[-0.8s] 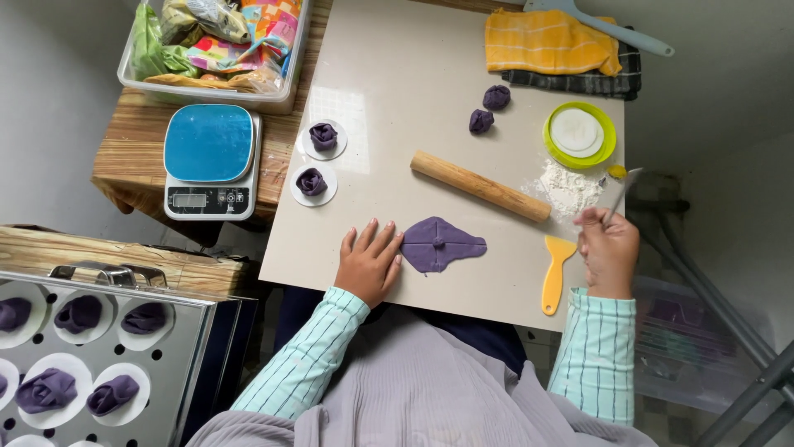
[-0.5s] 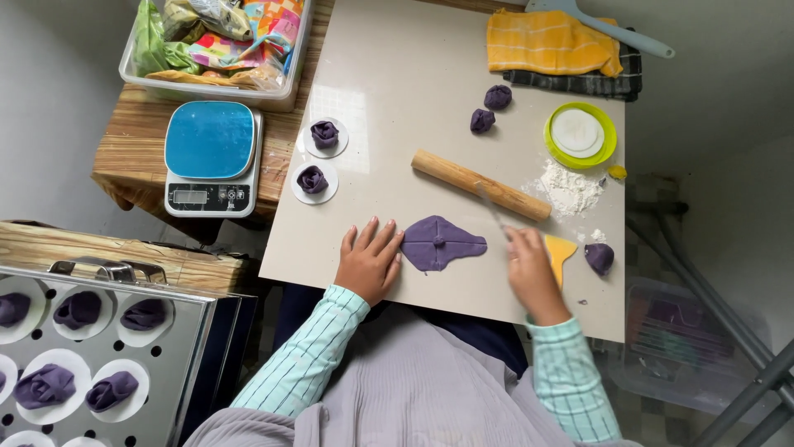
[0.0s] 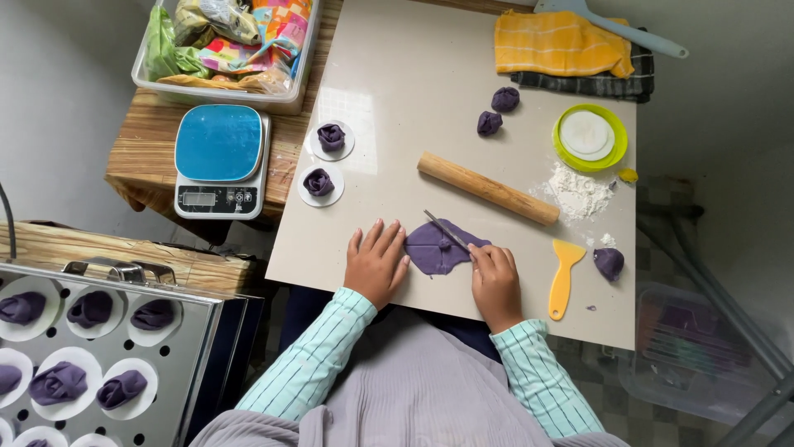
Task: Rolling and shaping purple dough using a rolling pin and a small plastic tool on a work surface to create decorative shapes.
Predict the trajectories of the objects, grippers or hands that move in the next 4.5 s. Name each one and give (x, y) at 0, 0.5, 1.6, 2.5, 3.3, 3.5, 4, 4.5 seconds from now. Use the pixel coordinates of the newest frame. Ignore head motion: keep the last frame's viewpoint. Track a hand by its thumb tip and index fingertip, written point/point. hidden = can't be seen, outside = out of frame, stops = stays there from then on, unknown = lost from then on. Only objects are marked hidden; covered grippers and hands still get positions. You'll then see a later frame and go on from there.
thin metal knife: (463, 246) (461, 247) (478, 247) (510, 242) stops
left hand: (407, 259)/(405, 232) (439, 262)/(441, 231) (456, 241)/(457, 215) (435, 233)/(425, 205) (413, 243)/(403, 215) (413, 244)/(402, 215) (412, 250)/(409, 223) (453, 265)/(436, 263)
right hand: (476, 256)/(471, 249) (478, 262)/(465, 253) (492, 263)/(478, 249) (531, 271)/(520, 254) (480, 259)/(492, 255) (476, 255)/(486, 259) (478, 249)/(481, 251) (476, 241)/(477, 242)

